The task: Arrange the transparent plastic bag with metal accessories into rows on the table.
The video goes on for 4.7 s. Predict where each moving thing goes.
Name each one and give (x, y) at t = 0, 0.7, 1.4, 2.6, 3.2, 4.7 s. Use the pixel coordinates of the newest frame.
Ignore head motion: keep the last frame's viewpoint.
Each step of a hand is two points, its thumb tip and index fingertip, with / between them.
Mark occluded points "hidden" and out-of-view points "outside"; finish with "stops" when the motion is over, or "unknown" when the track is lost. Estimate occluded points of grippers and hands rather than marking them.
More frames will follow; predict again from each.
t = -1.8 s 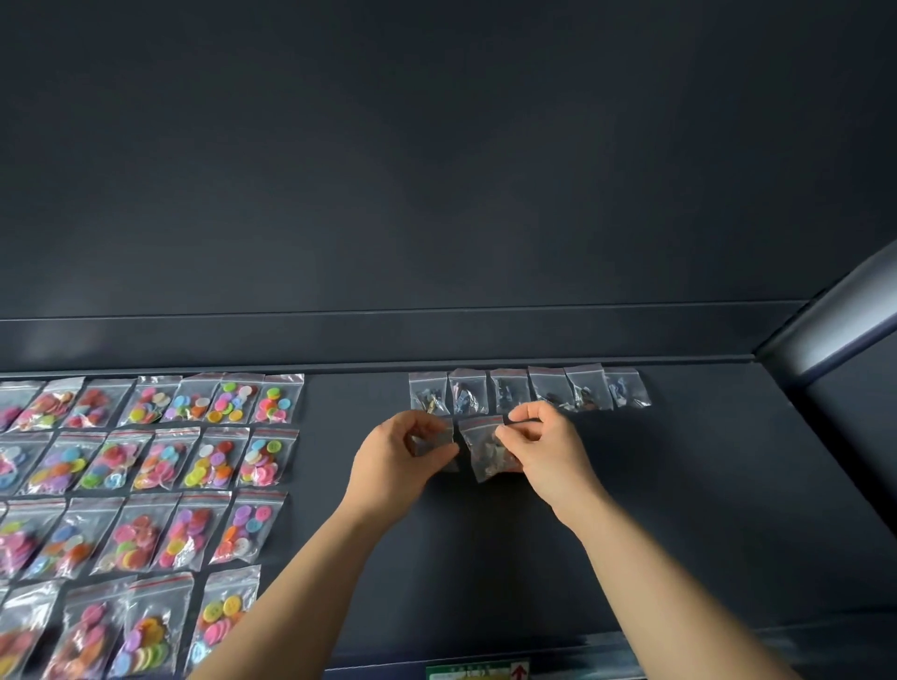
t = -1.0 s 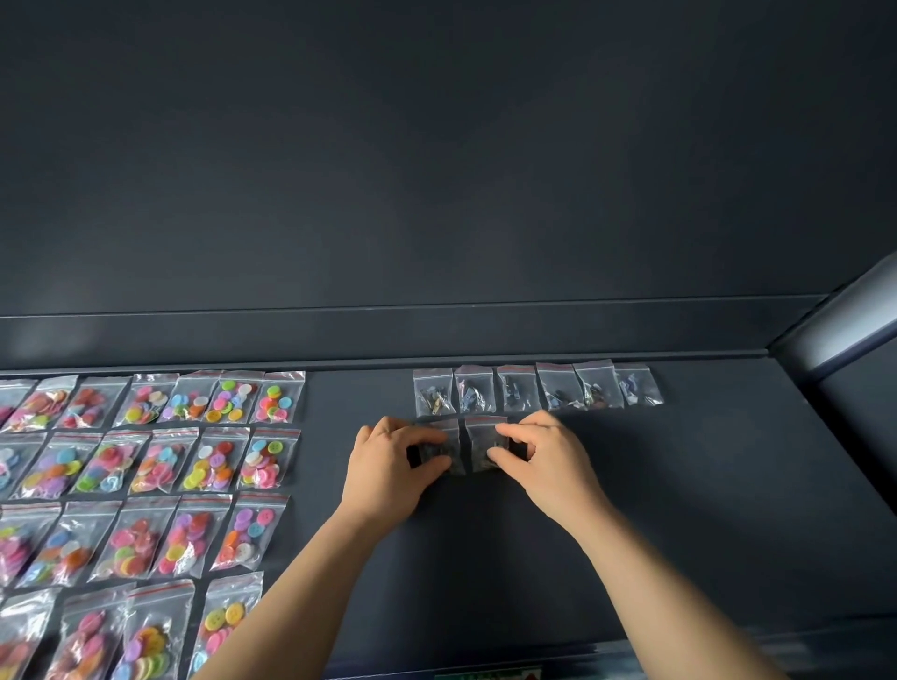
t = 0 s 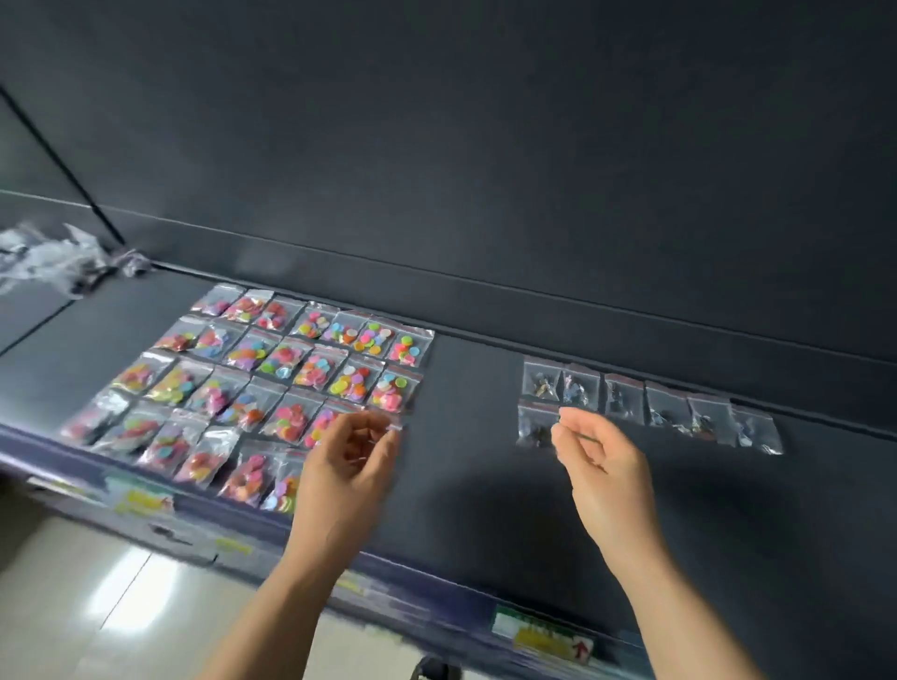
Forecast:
small clear bag of metal accessories: hidden hidden (20, 303) (20, 303) (20, 297) outside
left hand: (394, 432)/(392, 428) outside outside outside outside outside/(242, 656)
right hand: (558, 426)/(556, 408) outside outside outside outside outside/(273, 671)

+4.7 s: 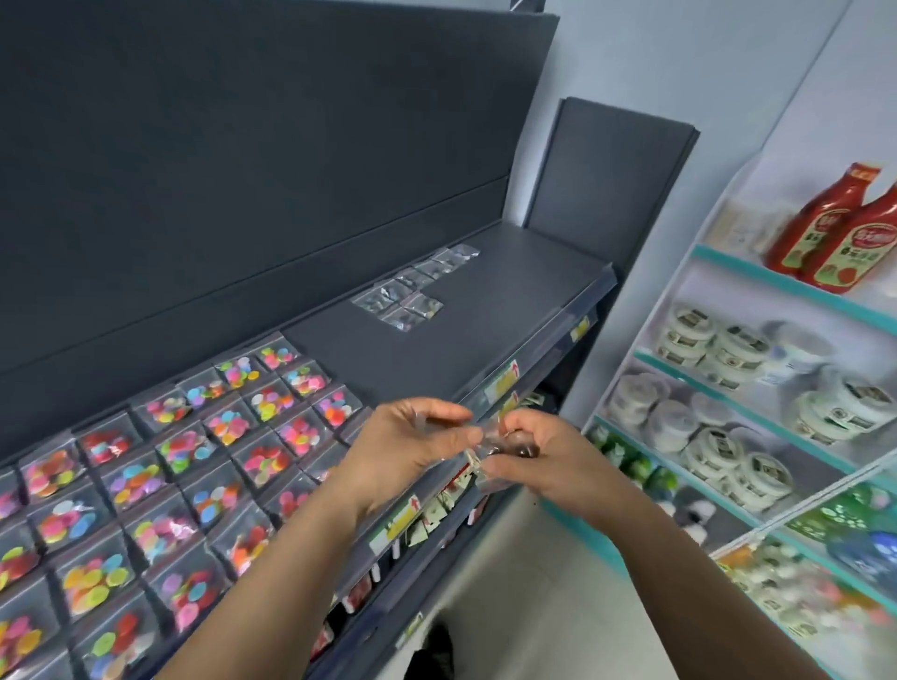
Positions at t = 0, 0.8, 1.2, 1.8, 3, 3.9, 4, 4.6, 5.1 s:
small clear bag of metal accessories: (491, 443) (466, 269) (459, 246) (455, 270) (471, 248) stops
small clear bag of gold metal accessories: (519, 447) hidden hidden hidden (472, 251) (492, 232) (492, 238) (472, 259) (470, 259)
left hand: (481, 437)/(476, 421) (462, 275)/(459, 280) (446, 259)/(445, 266) (428, 294)/(425, 291) (430, 290)/(432, 284) (473, 254)/(470, 257) (472, 262)/(471, 264) (448, 288)/(441, 286) (448, 289)/(442, 287)
right hand: (477, 462)/(481, 436) (470, 276)/(467, 278) (459, 269)/(462, 270) (448, 285)/(448, 281) (461, 267)/(445, 264) (482, 257)/(479, 258) (483, 261)/(480, 261) (462, 276)/(461, 266) (464, 284)/(463, 282)

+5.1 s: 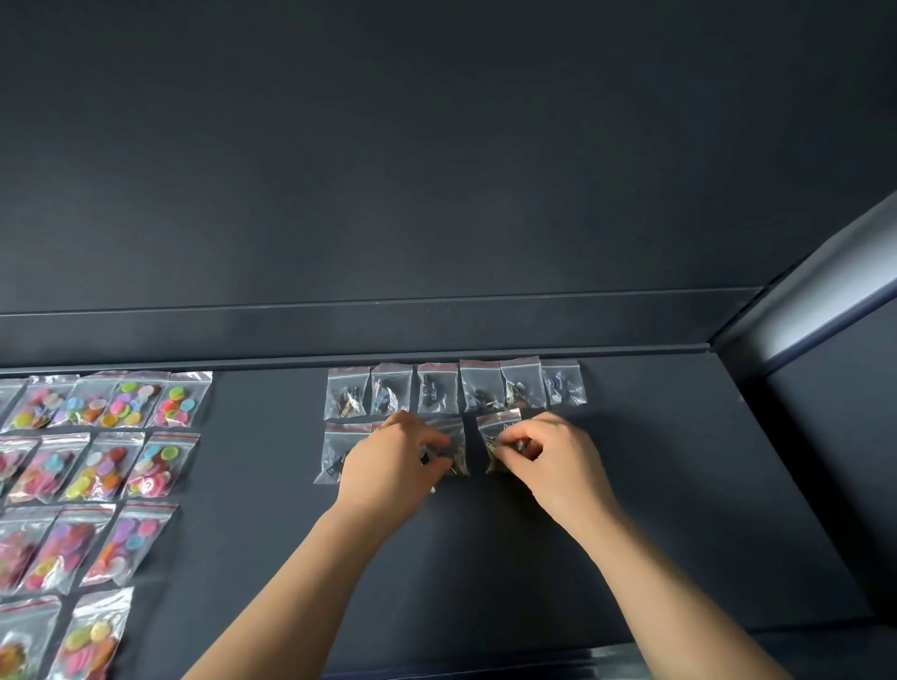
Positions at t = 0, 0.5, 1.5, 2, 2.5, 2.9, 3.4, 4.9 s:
small clear bag of gold metal accessories: (499, 439) (494, 444) (506, 450) (514, 454) stops
small clear bag of dark metal accessories: hidden hidden (489, 440) (545, 423) (550, 444) (539, 444) stops
left hand: (447, 450)/(451, 435) (444, 450)/(452, 435) (482, 410)/(482, 388) (536, 423)/(535, 426) (522, 432)/(516, 412) (502, 451)/(507, 434) (497, 454)/(503, 433) (541, 440)/(529, 419)
right hand: (498, 448)/(498, 444) (490, 443)/(492, 411) (507, 436)/(510, 447) (558, 435)/(560, 434) (563, 446)/(565, 438) (553, 446)/(552, 437) (538, 463)/(531, 431) (566, 432)/(566, 435)

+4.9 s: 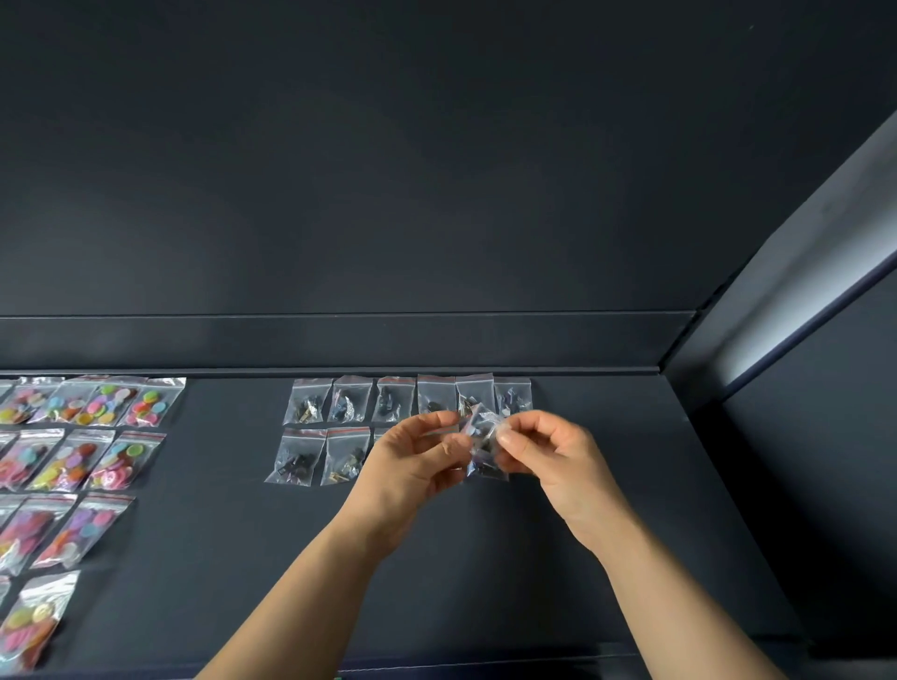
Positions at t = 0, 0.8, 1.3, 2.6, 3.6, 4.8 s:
small clear bag of metal accessories: (481, 432) (502, 439) (532, 444) (525, 453) stops
left hand: (469, 440)/(463, 422) (490, 436)/(481, 416) (486, 453)/(487, 426) (508, 397)/(507, 384) (414, 408)/(415, 404) outside
right hand: (497, 435)/(496, 438) (512, 453)/(512, 455) (551, 451)/(548, 443) (535, 419)/(524, 408) (516, 397)/(510, 381) outside

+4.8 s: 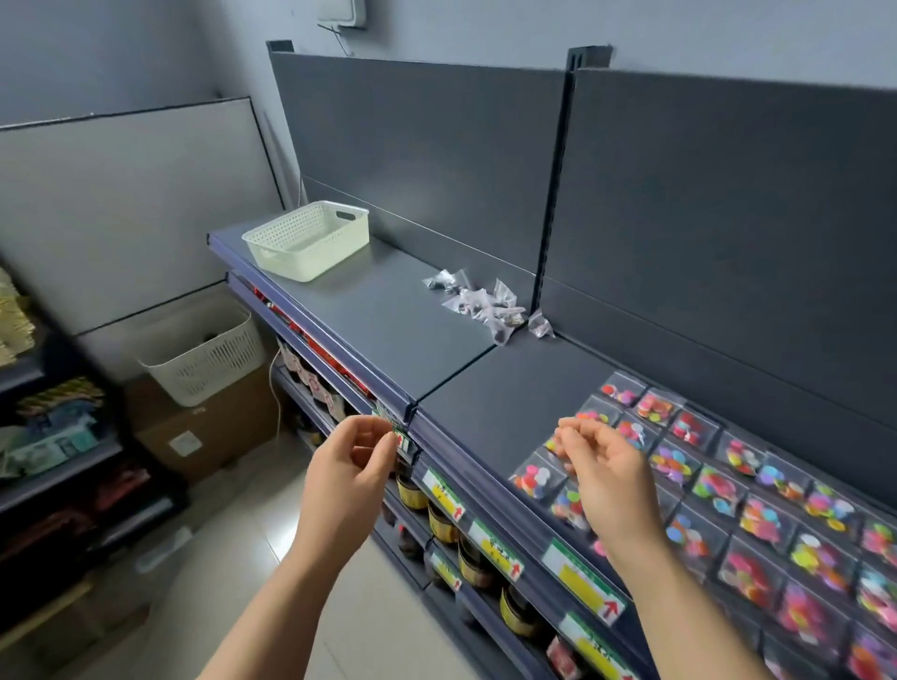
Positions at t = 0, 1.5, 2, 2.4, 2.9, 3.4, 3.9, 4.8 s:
small clear bag of metal accessories: hidden (456, 301) (456, 301) (454, 305) (499, 308) (644, 538) outside outside
small clear bag of metal accessories: hidden (486, 306) (488, 314) (490, 321) (493, 334) hidden hidden hidden
small clear bag of metal accessories: hidden (445, 269) (429, 268) (402, 259) (453, 271) (612, 469) outside outside
left hand: (395, 432)/(397, 430) (422, 265)/(419, 258) (436, 277)/(429, 279) (408, 270)/(405, 271) (466, 288)/(474, 284) (642, 519)/(638, 509) outside outside
right hand: (567, 429)/(557, 424) (477, 303)/(485, 297) (469, 290)/(465, 287) (458, 308)/(454, 313) (501, 314)/(494, 313) (653, 561)/(648, 548) outside outside

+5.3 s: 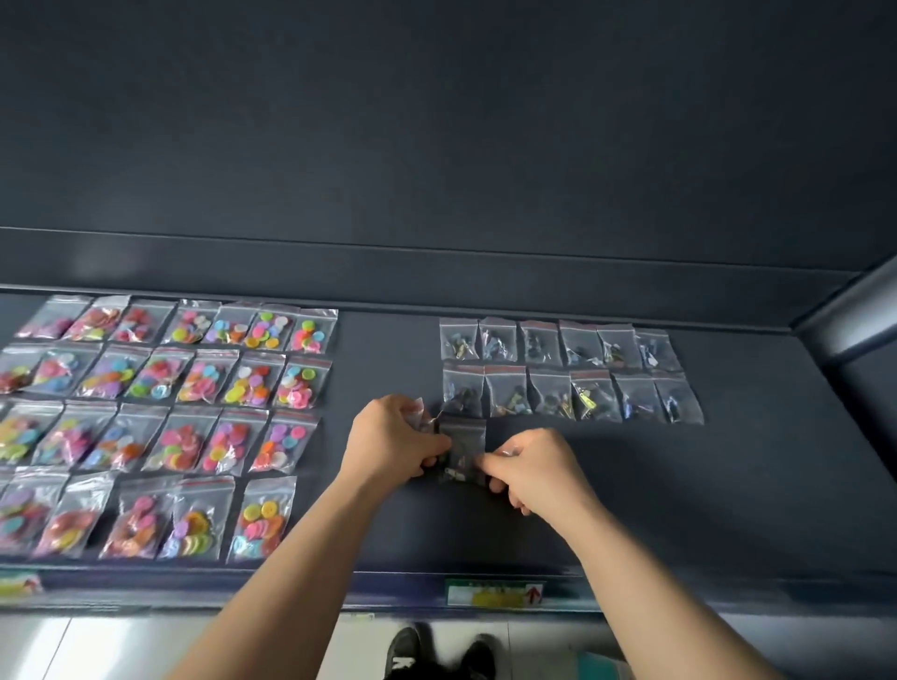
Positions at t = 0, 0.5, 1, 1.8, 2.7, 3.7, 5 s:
small clear bag of metal accessories: hidden (527, 453) (525, 425) (531, 418) (525, 452) (515, 455) (519, 457)
small clear bag of metal accessories: (418, 415) (407, 413) (468, 429) (475, 420) (437, 436) (433, 420) (576, 454)
left hand: (445, 443)/(424, 419) (435, 419)/(420, 421) (517, 442)/(502, 440) (526, 444)/(502, 432) (467, 455)/(459, 431) (459, 413)/(466, 412) (524, 456)/(517, 429)
right hand: (478, 454)/(488, 482) (513, 420)/(502, 445) (544, 418)/(542, 405) (536, 436)/(535, 434) (525, 453)/(518, 423) (513, 453)/(502, 423) (574, 461)/(570, 434)

